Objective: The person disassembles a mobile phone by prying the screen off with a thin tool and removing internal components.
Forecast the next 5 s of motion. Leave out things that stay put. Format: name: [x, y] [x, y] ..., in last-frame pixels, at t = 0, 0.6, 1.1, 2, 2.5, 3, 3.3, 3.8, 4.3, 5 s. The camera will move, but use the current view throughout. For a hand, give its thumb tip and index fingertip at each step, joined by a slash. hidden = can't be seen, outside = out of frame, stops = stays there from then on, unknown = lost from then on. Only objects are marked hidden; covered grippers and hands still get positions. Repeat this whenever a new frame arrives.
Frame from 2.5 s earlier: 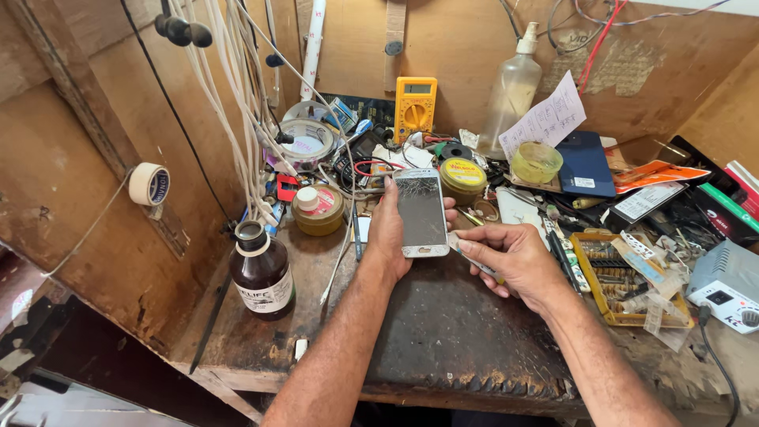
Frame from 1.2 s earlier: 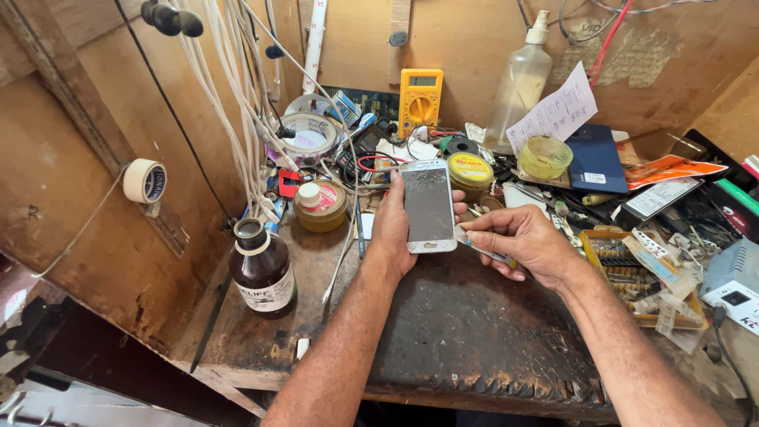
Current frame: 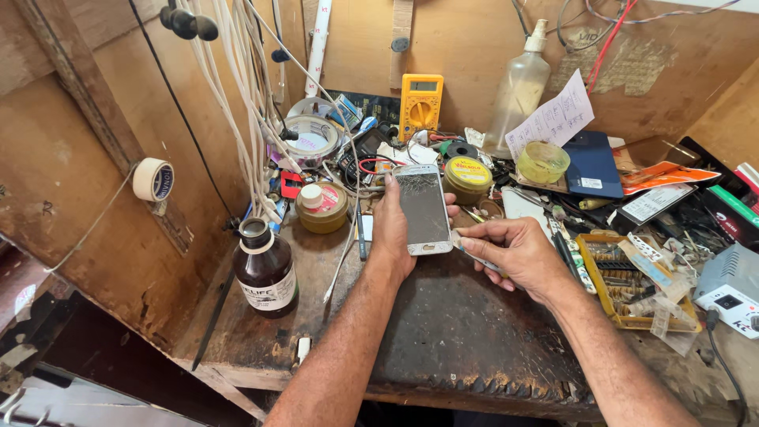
thin flat pry tool: [477, 255] [476, 254] [475, 254] [476, 254] [475, 253] [485, 250] [477, 236] [477, 210] stops
left hand: [386, 175]/[434, 177] [384, 177]/[431, 176] [381, 178]/[430, 179] [386, 177]/[435, 178] [381, 177]/[430, 175] [406, 182]/[415, 164] [407, 176]/[413, 166] [410, 168]/[398, 165] [410, 175]/[403, 172] [412, 172]/[406, 167]
right hand: [468, 245]/[459, 237] [468, 244]/[458, 235] [466, 243]/[457, 235] [469, 243]/[458, 235] [469, 242]/[462, 234] [478, 244]/[473, 236] [479, 241]/[475, 233] [471, 213]/[474, 202] [469, 220]/[473, 208] [469, 224]/[468, 209]

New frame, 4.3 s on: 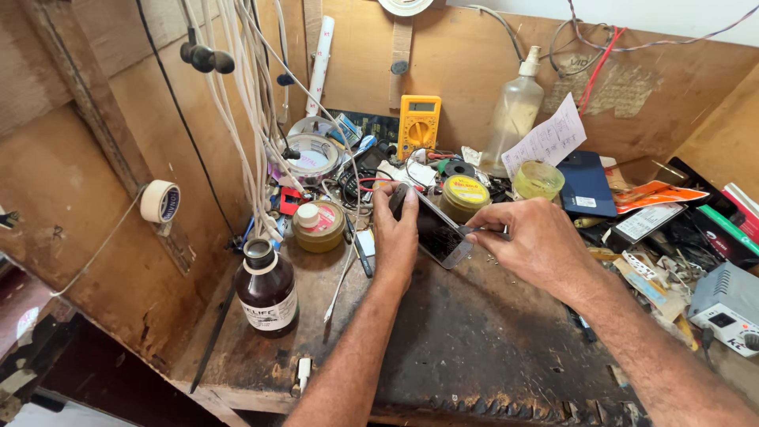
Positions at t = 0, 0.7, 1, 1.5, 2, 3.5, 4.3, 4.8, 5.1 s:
white smartphone with cracked screen: [435, 229] [434, 228] [435, 227] [435, 227] [426, 225] [452, 210] [459, 228] stops
thin flat pry tool: [478, 231] [477, 235] [480, 237] [466, 243] hidden [492, 223] [491, 214] stops
left hand: [410, 194]/[403, 191] [413, 192]/[407, 186] [421, 204]/[410, 187] [431, 220]/[413, 184] [429, 220]/[410, 182] [426, 178]/[430, 168] [434, 177]/[437, 174] stops
right hand: [469, 240]/[473, 228] [470, 244]/[468, 228] [469, 249]/[464, 230] [468, 251]/[462, 233] [462, 262]/[459, 248] [467, 231]/[485, 239] [482, 216]/[482, 198] [478, 219]/[478, 203] [479, 221]/[475, 204]

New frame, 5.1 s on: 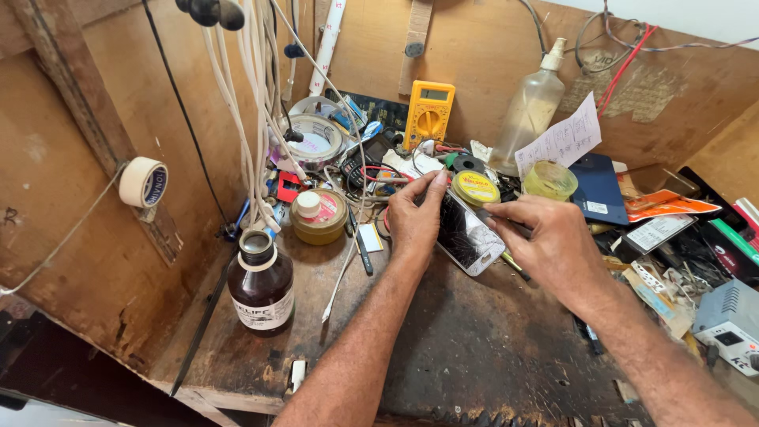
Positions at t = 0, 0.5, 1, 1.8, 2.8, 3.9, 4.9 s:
thin flat pry tool: [499, 221] [484, 222] [490, 222] [482, 226] [492, 210] [458, 193] [445, 188]
left hand: [443, 177]/[442, 173] [438, 176]/[450, 172] [440, 186]/[444, 169] [459, 212]/[449, 171] [463, 208]/[425, 166] [464, 209]/[434, 173] [465, 207]/[443, 177]
right hand: [493, 226]/[490, 208] [490, 227]/[486, 218] [492, 231]/[487, 215] [487, 239]/[483, 219] [497, 220]/[496, 200] [463, 197]/[461, 180] [446, 189]/[448, 179]

